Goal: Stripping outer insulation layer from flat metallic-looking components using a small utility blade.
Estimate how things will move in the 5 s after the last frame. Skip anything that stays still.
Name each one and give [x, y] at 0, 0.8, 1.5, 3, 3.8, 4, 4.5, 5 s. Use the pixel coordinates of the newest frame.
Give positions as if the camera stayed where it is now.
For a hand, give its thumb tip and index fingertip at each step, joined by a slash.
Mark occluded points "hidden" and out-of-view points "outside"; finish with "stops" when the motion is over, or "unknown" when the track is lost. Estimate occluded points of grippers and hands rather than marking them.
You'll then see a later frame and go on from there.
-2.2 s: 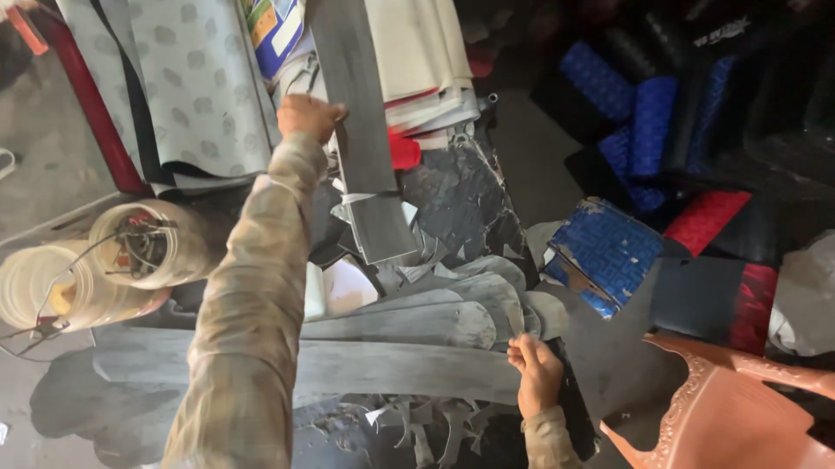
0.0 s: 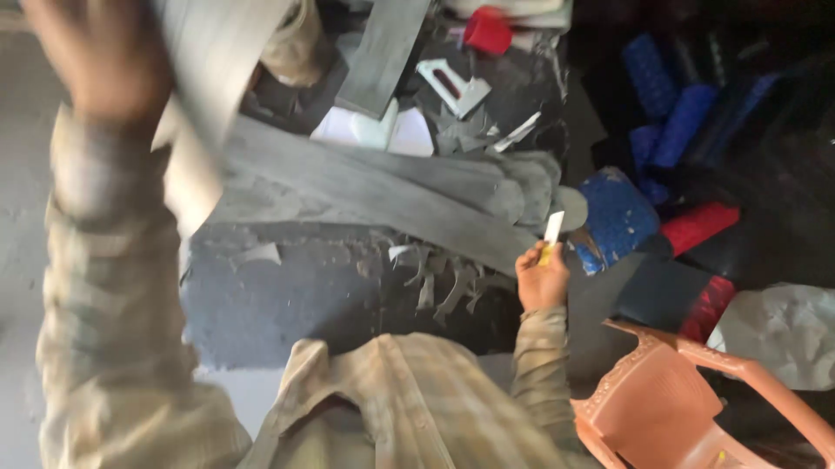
long flat grey strip: hidden [185, 312] [193, 294] [232, 291] [250, 284] [258, 284] [255, 295] [255, 295]
yellow-handled utility knife: [551, 240] [388, 285] [369, 263] [376, 267] [386, 297] [384, 301] [406, 303] [413, 267]
right hand: [560, 245]/[548, 242] [390, 289]/[388, 290] [368, 265]/[370, 255] [383, 279]/[369, 261] [380, 312]/[386, 293] [374, 316]/[383, 299] [397, 306]/[415, 294] [398, 300]/[397, 295]

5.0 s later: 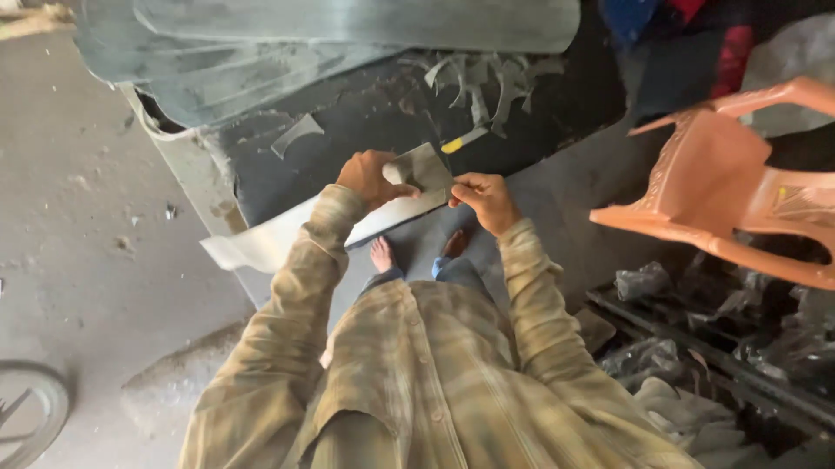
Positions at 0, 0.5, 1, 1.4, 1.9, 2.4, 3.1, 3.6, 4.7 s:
long flat grey strip: [303, 228] [399, 235] [410, 241] [418, 242] [411, 229] [431, 213] [328, 259] [305, 272] [294, 247]
left hand: [416, 191]/[399, 158] [435, 165]/[429, 157] [441, 167]/[426, 158] [445, 179]/[424, 174] [443, 177]/[430, 158] [445, 163]/[427, 152] [454, 189]/[433, 173] [464, 200]/[437, 189] [461, 177]/[444, 189]
right hand: [458, 182]/[453, 179] [452, 157]/[487, 120] [461, 155]/[482, 127] [458, 155]/[467, 122] [455, 156]/[461, 149] [459, 156]/[471, 132] [456, 168]/[450, 148] [453, 176]/[441, 148] [468, 126]/[477, 146]

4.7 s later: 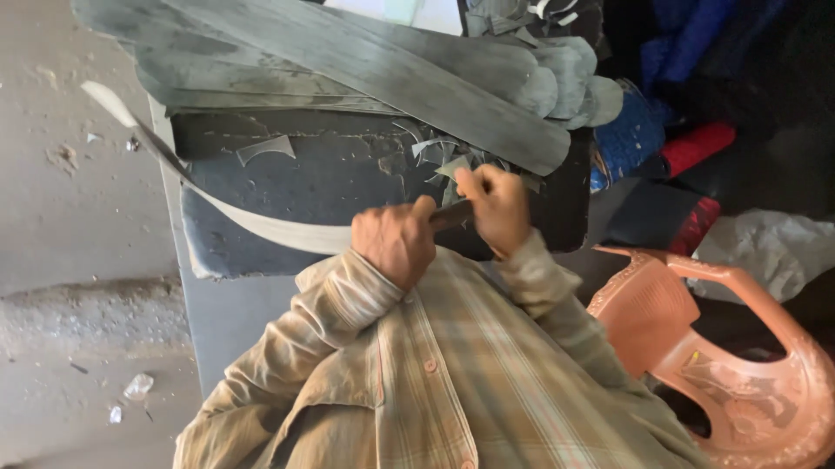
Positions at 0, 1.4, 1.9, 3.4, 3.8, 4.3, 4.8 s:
long flat grey strip: [267, 228] [348, 217] [331, 250] [412, 251] [428, 280] [484, 203] [501, 176]
yellow-handled utility knife: hidden [458, 213] [473, 196] [495, 185] [482, 184] [678, 128] [482, 203]
left hand: [439, 215]/[421, 220] [396, 120]/[356, 131] [351, 124]/[318, 159] [459, 177]/[419, 181] [476, 193]/[453, 199] [463, 225]/[453, 225] [466, 215]/[460, 214]
right hand: [458, 175]/[460, 194] [472, 150]/[465, 146] [466, 190]/[476, 205] [514, 183]/[503, 195] [513, 184]/[502, 206] [669, 141]/[656, 159] [503, 206]/[495, 235]

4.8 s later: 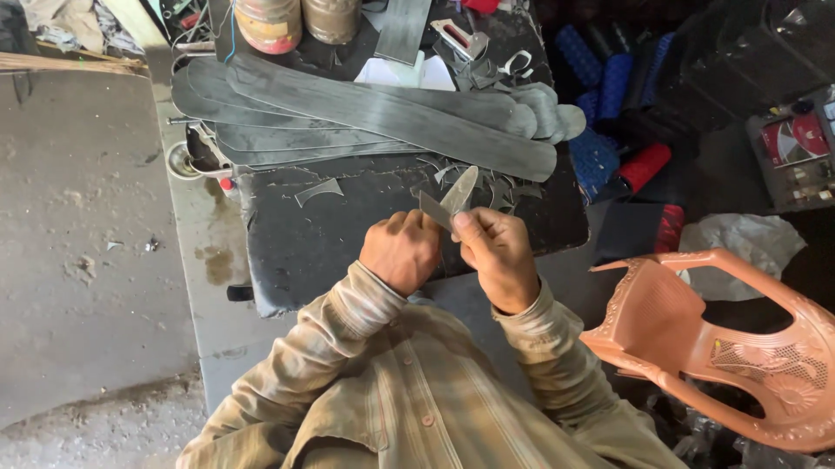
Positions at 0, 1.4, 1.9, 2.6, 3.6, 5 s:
long flat grey strip: [457, 195] [403, 241] [379, 228] [163, 397] [265, 309] [273, 298]
yellow-handled utility knife: [444, 218] [481, 163] [614, 176] [425, 216] [345, 220] [351, 210]
left hand: [433, 233]/[427, 232] [393, 255]/[381, 268] [268, 264]/[272, 258] [256, 269]/[225, 286] [309, 233]/[253, 278] [315, 226]/[255, 268]
right hand: [460, 216]/[458, 243] [484, 149]/[475, 159] [620, 175]/[611, 179] [422, 229]/[418, 221] [341, 219]/[336, 216] [353, 216]/[341, 207]

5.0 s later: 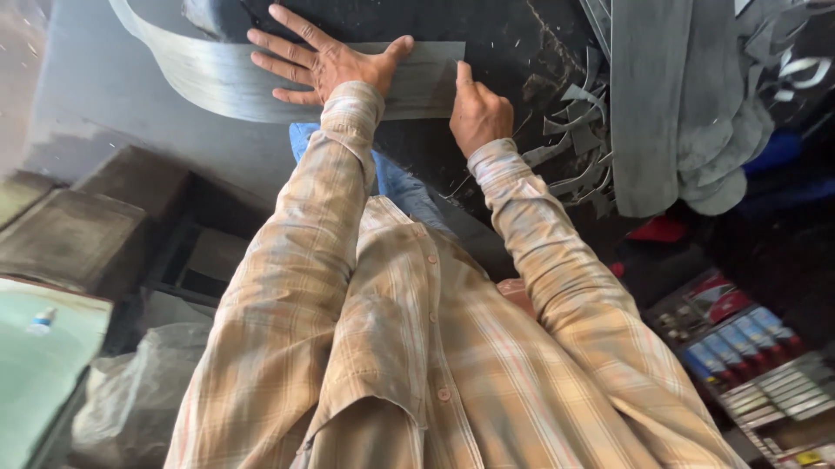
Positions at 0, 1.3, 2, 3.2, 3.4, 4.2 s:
long flat grey strip: [261, 86] [317, 94] [434, 192] [459, 209] [455, 215] [462, 205]
yellow-handled utility knife: [463, 68] [460, 128] hidden [485, 246] stops
left hand: [406, 42]/[268, 9] [442, 42]/[294, 17] [504, 148]/[492, 116] [524, 170]/[516, 148] [505, 185]/[506, 153] [506, 203]/[473, 175]
right hand: [461, 86]/[462, 61] [453, 136]/[462, 128] [540, 183]/[605, 186] [578, 209]/[649, 195] [535, 209]/[577, 182] [538, 240]/[544, 224]

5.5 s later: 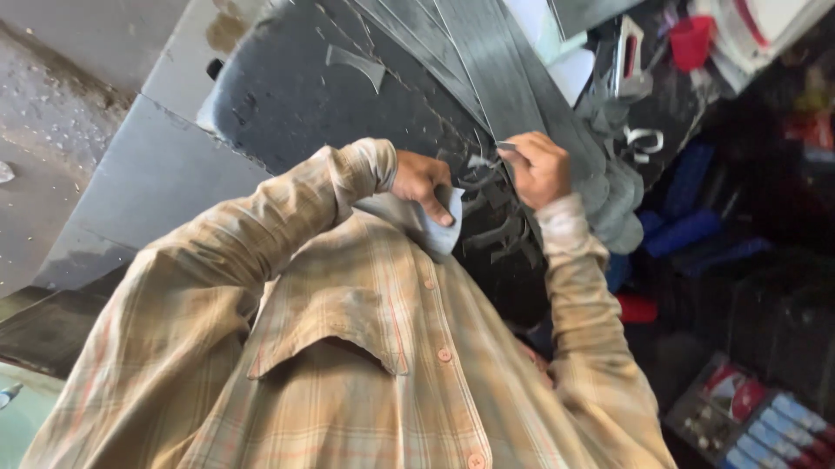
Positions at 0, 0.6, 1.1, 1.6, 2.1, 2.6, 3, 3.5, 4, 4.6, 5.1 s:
long flat grey strip: [411, 219] [405, 171] [393, 161] [398, 170] [454, 104] [434, 119] [434, 120] [437, 121] [429, 133] [443, 136] [416, 143]
yellow-handled utility knife: [430, 219] [430, 219] [459, 189] [503, 28] outside outside outside outside outside [643, 122] [574, 41]
left hand: [447, 222]/[442, 221] [443, 128]/[419, 130] [437, 108]/[406, 116] [437, 115]/[426, 115] [434, 121]/[428, 120] [433, 128]/[425, 126] [434, 133]/[421, 133] [434, 136]/[422, 137] [429, 122]/[403, 129] [424, 141]/[404, 139] [426, 123]/[408, 124]
right hand: [500, 153]/[500, 152] [432, 187]/[437, 202] [441, 187]/[439, 192] [459, 107]/[437, 105] [452, 108]/[434, 123] [453, 103]/[438, 125] [452, 100]/[437, 124] [455, 100]/[440, 122] [532, 122]/[512, 138] [602, 172]/[582, 174] [515, 125]/[496, 125]

